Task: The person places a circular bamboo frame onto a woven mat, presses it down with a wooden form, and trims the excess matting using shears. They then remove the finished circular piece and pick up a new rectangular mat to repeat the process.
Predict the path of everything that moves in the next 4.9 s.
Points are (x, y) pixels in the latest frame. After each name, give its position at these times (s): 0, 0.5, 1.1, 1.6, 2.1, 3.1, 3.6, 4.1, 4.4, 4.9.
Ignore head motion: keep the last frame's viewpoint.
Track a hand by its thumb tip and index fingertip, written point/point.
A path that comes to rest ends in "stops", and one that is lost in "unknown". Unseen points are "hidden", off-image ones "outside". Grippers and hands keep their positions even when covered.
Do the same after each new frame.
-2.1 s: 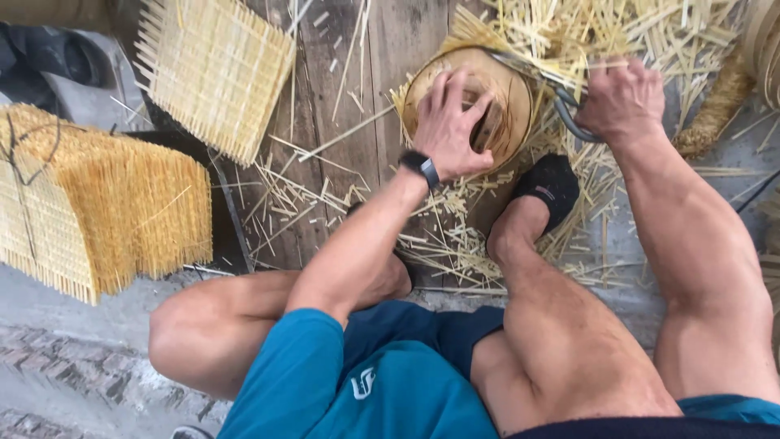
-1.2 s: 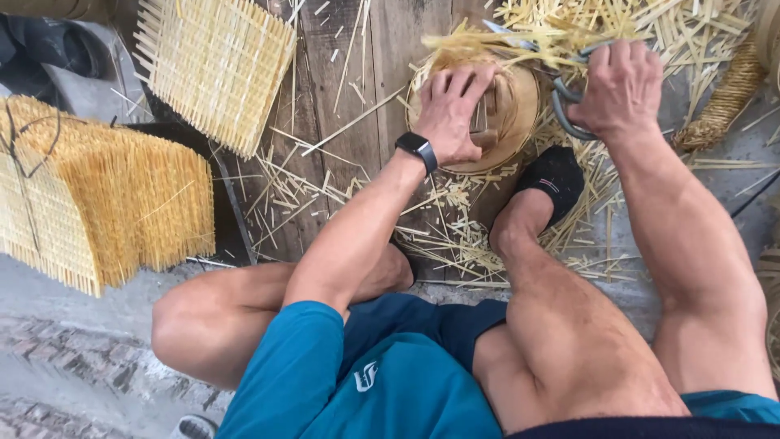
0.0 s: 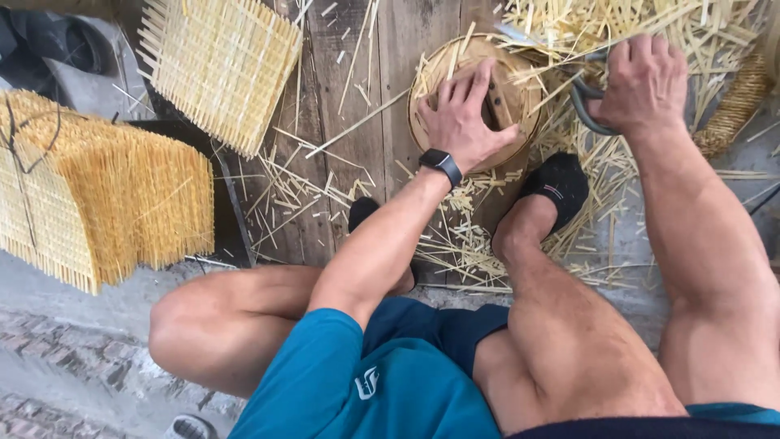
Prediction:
large metal shears: (575, 68) (575, 72) (576, 66) (583, 83) (673, 37) stops
round wooden form with handle: (475, 102) (477, 101) (473, 100) (473, 104) (478, 110) (493, 107) (489, 79) (502, 95) (479, 96) (532, 108)
round woven bamboo tray: (475, 101) (477, 100) (474, 99) (474, 103) (481, 107) (494, 104) (492, 78) (497, 80) (478, 85) (437, 93)
left hand: (517, 135)/(492, 55) (497, 153)/(508, 66) (489, 156)/(515, 81) (476, 158)/(511, 109) (453, 26)/(449, 49) (436, 97)/(429, 93) (447, 121)/(450, 117) (459, 110)/(451, 85) (419, 91)/(434, 79) (363, 91)/(389, 93)
right hand: (580, 86)/(629, 59) (601, 95)/(624, 91) (607, 87)/(624, 82) (593, 93)/(622, 92) (588, 90)/(620, 71) (551, 122)/(549, 127) (525, 127)/(523, 132) (491, 128)/(560, 77) (477, 123)/(518, 109) (562, 108)/(568, 96)

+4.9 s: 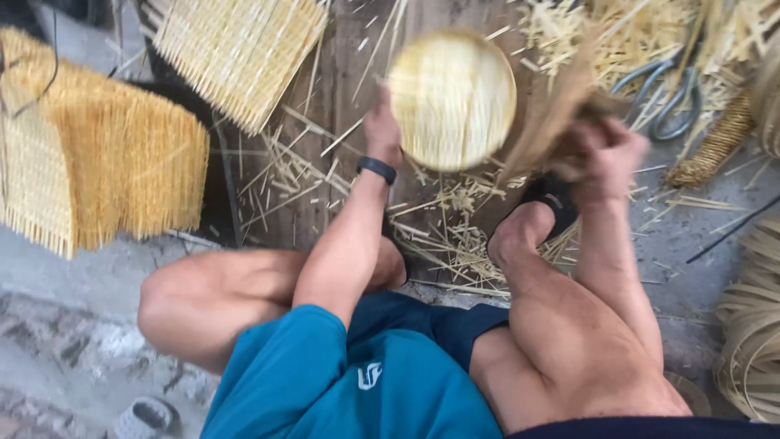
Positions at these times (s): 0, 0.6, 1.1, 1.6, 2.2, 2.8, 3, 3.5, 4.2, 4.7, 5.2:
round wooden form with handle: (561, 119) (620, 119) (512, 85) (480, 73) (480, 73) hidden hidden hidden hidden hidden hidden
round woven bamboo tray: (451, 100) outside hidden hidden hidden hidden hidden hidden hidden hidden hidden
square woven bamboo mat: (239, 46) (239, 46) (239, 46) (231, 14) outside (489, 67) (495, 67) (494, 53) (503, 53) (477, 59) (485, 64)
left hand: (380, 87)/(403, 93) outside (444, 63)/(452, 58) (289, 81)/(246, 36) (215, 35)/(215, 25) (454, 157)/(472, 136) (432, 76)/(418, 36) (521, 49)/(582, 16) (513, 62)/(578, 14) (401, 69)/(385, 54) (411, 72)/(401, 60)
right hand: (576, 126)/(579, 117) (630, 144)/(635, 129) (579, 98)/(555, 97) (550, 134)/(536, 139) (551, 136)/(539, 138) (551, 95)/(553, 88) (552, 93)/(557, 84) (539, 129)/(561, 116) (536, 125)/(564, 105) (539, 82)/(551, 69) (546, 82)/(558, 70)

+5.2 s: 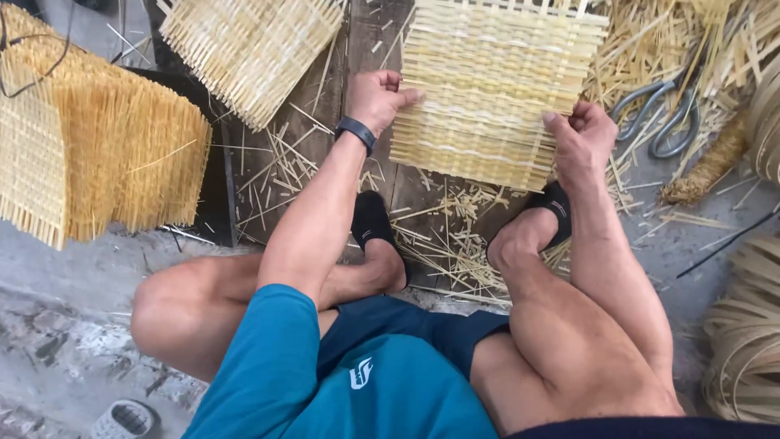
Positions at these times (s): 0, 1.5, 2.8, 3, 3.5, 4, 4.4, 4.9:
thin bamboo ring: hidden outside outside outside outside (649, 180) (571, 223) (571, 64)
left hand: (420, 93)/(410, 81) (459, 162)/(489, 115) (457, 152)/(486, 110) (457, 154)/(487, 111) (483, 144)/(498, 87) (629, 106)/(656, 98) (563, 25)/(536, 124) (427, 4)/(465, 13)
right hand: (549, 113)/(560, 103) outside outside outside outside (730, 145)/(753, 126) (566, 111)/(566, 106) outside/(729, 58)

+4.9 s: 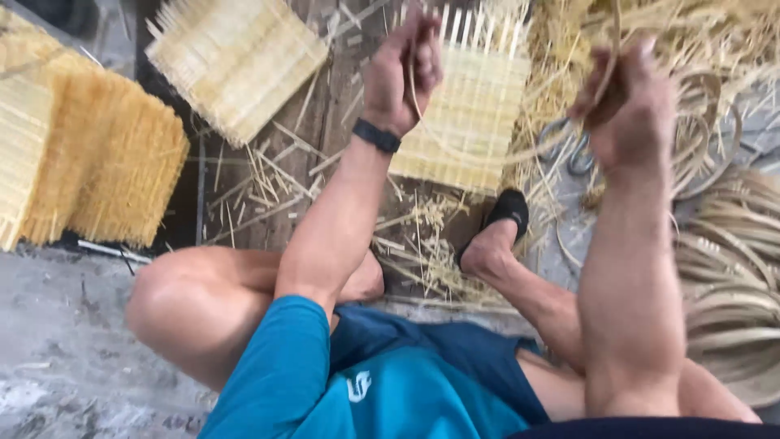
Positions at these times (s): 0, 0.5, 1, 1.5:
thin bamboo ring: (512, 71) (488, 74) (442, 117) (443, 127)
left hand: (412, 21)/(436, 33) (397, 21)/(420, 29) (384, 110)/(383, 97) (389, 113)/(383, 106)
right hand: (652, 45)/(604, 72) (588, 54)/(562, 78) (496, 125)/(503, 116) (497, 129)/(504, 123)

